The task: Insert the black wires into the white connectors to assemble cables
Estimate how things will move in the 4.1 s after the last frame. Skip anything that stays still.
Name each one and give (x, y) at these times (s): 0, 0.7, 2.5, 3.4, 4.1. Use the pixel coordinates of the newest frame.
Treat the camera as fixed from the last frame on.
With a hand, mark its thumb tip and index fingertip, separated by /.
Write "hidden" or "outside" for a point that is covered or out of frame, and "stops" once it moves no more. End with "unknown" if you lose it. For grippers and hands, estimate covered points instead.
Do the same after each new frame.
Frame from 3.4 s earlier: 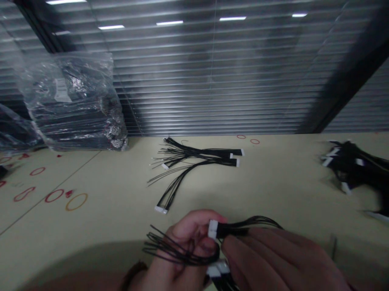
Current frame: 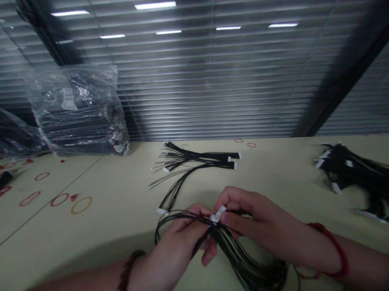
black wire harness with white connectors: (222, 229) (203, 203) (214, 220) (213, 221) (205, 207)
left hand: (219, 219)/(216, 228) (196, 192)/(196, 181) (208, 210)/(208, 199) (209, 207)/(209, 200) (203, 200)/(198, 191)
right hand: (218, 214)/(219, 222) (267, 224)/(262, 241) (257, 207)/(272, 231) (226, 228)/(229, 239) (229, 234)/(223, 248)

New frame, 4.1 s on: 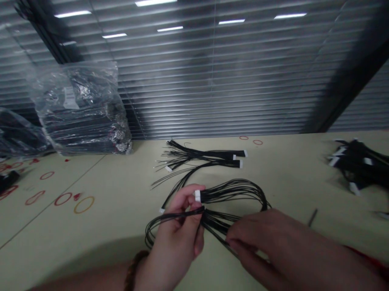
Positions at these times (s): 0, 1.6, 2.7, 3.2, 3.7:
black wire harness with white connectors: (210, 210) (219, 223) (222, 233) (223, 235) (226, 239)
left hand: (208, 203)/(202, 193) (210, 209)/(208, 199) (212, 229)/(218, 213) (216, 228)/(221, 214) (223, 233)/(228, 222)
right hand: (237, 240)/(230, 256) (289, 187)/(290, 204) (251, 245)/(231, 237) (265, 240)/(244, 256) unknown

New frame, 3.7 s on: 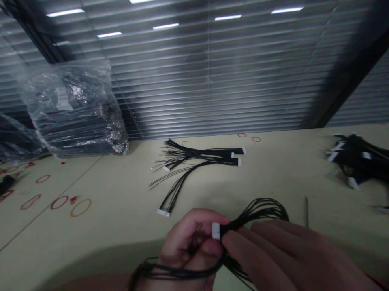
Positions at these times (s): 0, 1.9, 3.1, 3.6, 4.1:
black wire harness with white connectors: (222, 241) (214, 228) (221, 241) (222, 242) (224, 243)
left hand: (219, 235)/(225, 222) (200, 215)/(205, 204) (210, 238)/(216, 217) (213, 242)/(218, 223) (217, 235)/(221, 219)

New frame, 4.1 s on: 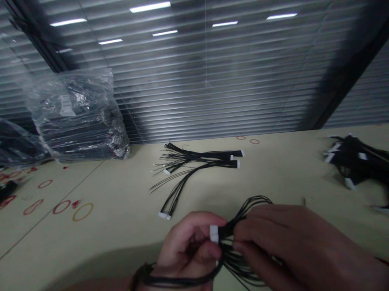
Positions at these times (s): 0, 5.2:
left hand: (215, 235)/(219, 220) (209, 250)/(215, 220)

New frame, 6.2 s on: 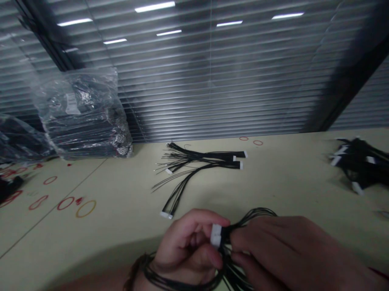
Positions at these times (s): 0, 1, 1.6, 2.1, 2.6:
black wire harness with white connectors: (224, 247) (227, 246) (224, 251) (227, 255) (240, 194)
left hand: (220, 256)/(224, 223) (233, 230)/(230, 248) (215, 240)/(226, 247) (213, 246)/(228, 261) outside/(232, 272)
right hand: (256, 249)/(250, 268) (248, 243)/(250, 267) (241, 258)/(238, 271) unknown

